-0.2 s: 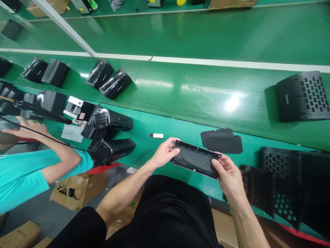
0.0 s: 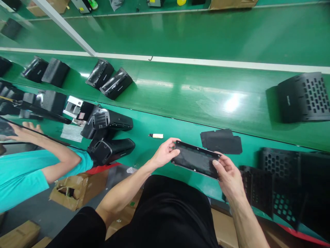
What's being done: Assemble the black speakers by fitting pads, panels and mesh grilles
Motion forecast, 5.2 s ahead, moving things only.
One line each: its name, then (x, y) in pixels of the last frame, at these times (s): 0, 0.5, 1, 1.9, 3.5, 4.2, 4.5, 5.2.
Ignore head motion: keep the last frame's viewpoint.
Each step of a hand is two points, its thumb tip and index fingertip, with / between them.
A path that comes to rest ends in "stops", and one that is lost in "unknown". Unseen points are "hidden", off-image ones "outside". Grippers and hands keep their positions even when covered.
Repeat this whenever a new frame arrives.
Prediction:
black mesh pad: (196, 160) (196, 160) (197, 160) (199, 163) (169, 137) (160, 135) (163, 133) hidden
black perforated grille panel: (196, 159) (196, 159) (197, 159) (199, 162) (169, 137) (160, 134) (164, 133) (181, 142)
black speaker body: (117, 83) (117, 83) (117, 83) (117, 83) (117, 83) (153, 83) (147, 94) (116, 155)
left hand: (182, 153)/(181, 142) (182, 153)/(181, 142) (182, 156)/(182, 143) (182, 160)/(183, 144) (158, 150)/(172, 126) (148, 143)/(164, 124) (146, 133)/(165, 119) (167, 133)/(184, 118)
right hand: (214, 160)/(215, 154) (215, 158)/(216, 155) (217, 159)/(219, 156) (217, 161)/(220, 159) (166, 119)/(169, 102) (178, 95)/(182, 80) unknown

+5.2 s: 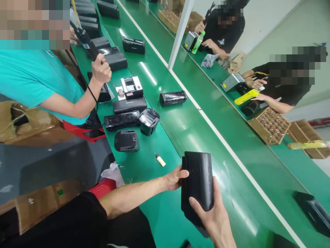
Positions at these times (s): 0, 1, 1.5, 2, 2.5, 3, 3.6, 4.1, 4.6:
black perforated grille panel: (185, 187) (184, 194) (185, 183) outside outside (177, 247) outside outside outside
black speaker body: (199, 185) (198, 189) (201, 187) (173, 247) (173, 246) (189, 232) (175, 247) outside outside
left hand: (189, 174)/(200, 171) (195, 175)/(198, 171) (195, 167)/(195, 166) (151, 226)/(161, 200) (153, 221)/(157, 197) (160, 204)/(163, 189) (158, 237)/(171, 206) (151, 220)/(158, 198) (143, 228)/(156, 199)
right hand: (193, 194)/(215, 177) (191, 198)/(210, 182) (189, 205)/(213, 206) outside outside outside/(209, 243) outside/(173, 232) outside outside

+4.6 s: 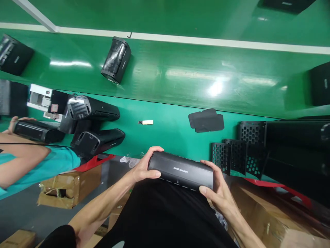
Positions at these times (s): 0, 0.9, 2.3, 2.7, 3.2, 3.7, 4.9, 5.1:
black perforated grille panel: (179, 185) (178, 164) (257, 51) stops
black speaker body: (181, 171) (178, 155) (248, 56) stops
black perforated grille panel: (220, 157) (220, 157) (223, 152) (178, 141) (175, 139) stops
black mesh pad: hidden hidden hidden hidden (205, 122) (229, 117) (183, 145) (193, 151)
left hand: (159, 177)/(162, 152) (165, 153)/(164, 141) (194, 136)/(190, 137) (172, 137)/(168, 140) (192, 124)/(190, 125) (193, 121)/(190, 119) (170, 135)/(168, 134) (173, 137)/(172, 137)
right hand: (202, 187)/(205, 163) (201, 161)/(200, 149) (212, 160)/(210, 161) (186, 137)/(187, 140) (199, 121)/(198, 125) (243, 115)/(243, 120) (194, 142)/(194, 142) (195, 145)/(196, 146)

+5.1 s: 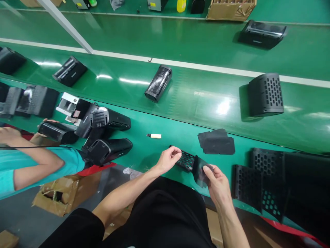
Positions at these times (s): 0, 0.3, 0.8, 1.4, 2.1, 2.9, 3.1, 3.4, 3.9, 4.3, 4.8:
black perforated grille panel: (185, 160) (185, 160) (185, 160) (183, 158) (189, 162) (193, 164) stops
black mesh pad: (201, 172) (190, 168) (181, 166) (182, 161) (189, 164) (192, 166) stops
left hand: (181, 153)/(180, 153) (179, 156)/(186, 158) (179, 158)/(183, 158) (171, 151)/(169, 144) (177, 155)/(174, 148) (177, 155)/(175, 149) (177, 155)/(176, 149) (178, 158)/(176, 149) (179, 161)/(177, 150) (180, 155)/(176, 150) (179, 156)/(175, 150)
right hand: (205, 166)/(205, 167) (191, 167)/(189, 164) (195, 164)/(189, 158) (194, 160)/(200, 159) (203, 162)/(205, 160) (210, 161)/(208, 161) (210, 162)/(209, 162) (211, 163)/(209, 162) (211, 164)/(210, 160) (210, 166)/(211, 158) (210, 168)/(213, 160)

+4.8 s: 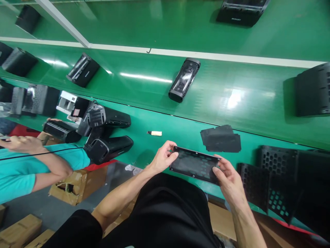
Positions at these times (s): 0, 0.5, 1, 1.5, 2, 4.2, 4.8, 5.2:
black perforated grille panel: (195, 165) (195, 162) (195, 157) (189, 153) (187, 148) (181, 143) (184, 154) (184, 152)
black mesh pad: (195, 165) (195, 163) (196, 157) (190, 153) (188, 149) hidden hidden hidden
black speaker body: (185, 80) (185, 80) (185, 80) (185, 80) (185, 80) (189, 139) (188, 147) (189, 144)
left hand: (180, 154)/(176, 148) (181, 154)/(177, 146) (177, 148)/(176, 139) (178, 142)/(174, 138) (173, 135)/(172, 135) (181, 141)/(186, 120) (180, 144)/(191, 127) (185, 140)/(191, 129)
right hand: (213, 166)/(216, 157) (217, 163)/(218, 157) (217, 155)/(217, 154) (211, 147)/(212, 146) (209, 145)/(212, 143) (192, 132)/(201, 112) (188, 140)/(198, 123) (191, 139)/(198, 125)

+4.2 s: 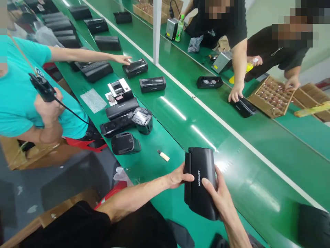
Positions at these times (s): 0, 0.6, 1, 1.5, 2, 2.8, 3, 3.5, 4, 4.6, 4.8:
black perforated grille panel: (188, 179) (183, 190) (183, 188) (183, 180) (186, 193) (200, 182) (197, 181) (191, 214) (184, 215) (204, 183) (248, 166)
black speaker body: (202, 182) (195, 187) (196, 185) (195, 180) (200, 189) (197, 184) (194, 191) (197, 203) (190, 202) (202, 184) (242, 164)
left hand: (196, 179)/(201, 163) (190, 180)/(199, 170) (195, 179)/(198, 172) (195, 177)/(191, 165) (187, 173)/(190, 159) (189, 173)/(183, 162) (185, 170)/(199, 190) (180, 199)/(181, 169) (176, 188)/(176, 169) (188, 163)/(182, 157) (192, 193)/(188, 190)
right hand: (204, 177)/(214, 164) (196, 181)/(205, 170) (198, 181)/(204, 172) (185, 200)/(208, 193) (197, 212)/(214, 204) (191, 218)/(207, 200) (212, 219)/(231, 196) (206, 225)/(213, 205) (199, 221)/(207, 206) (216, 199)/(216, 191) (253, 178)/(237, 176)

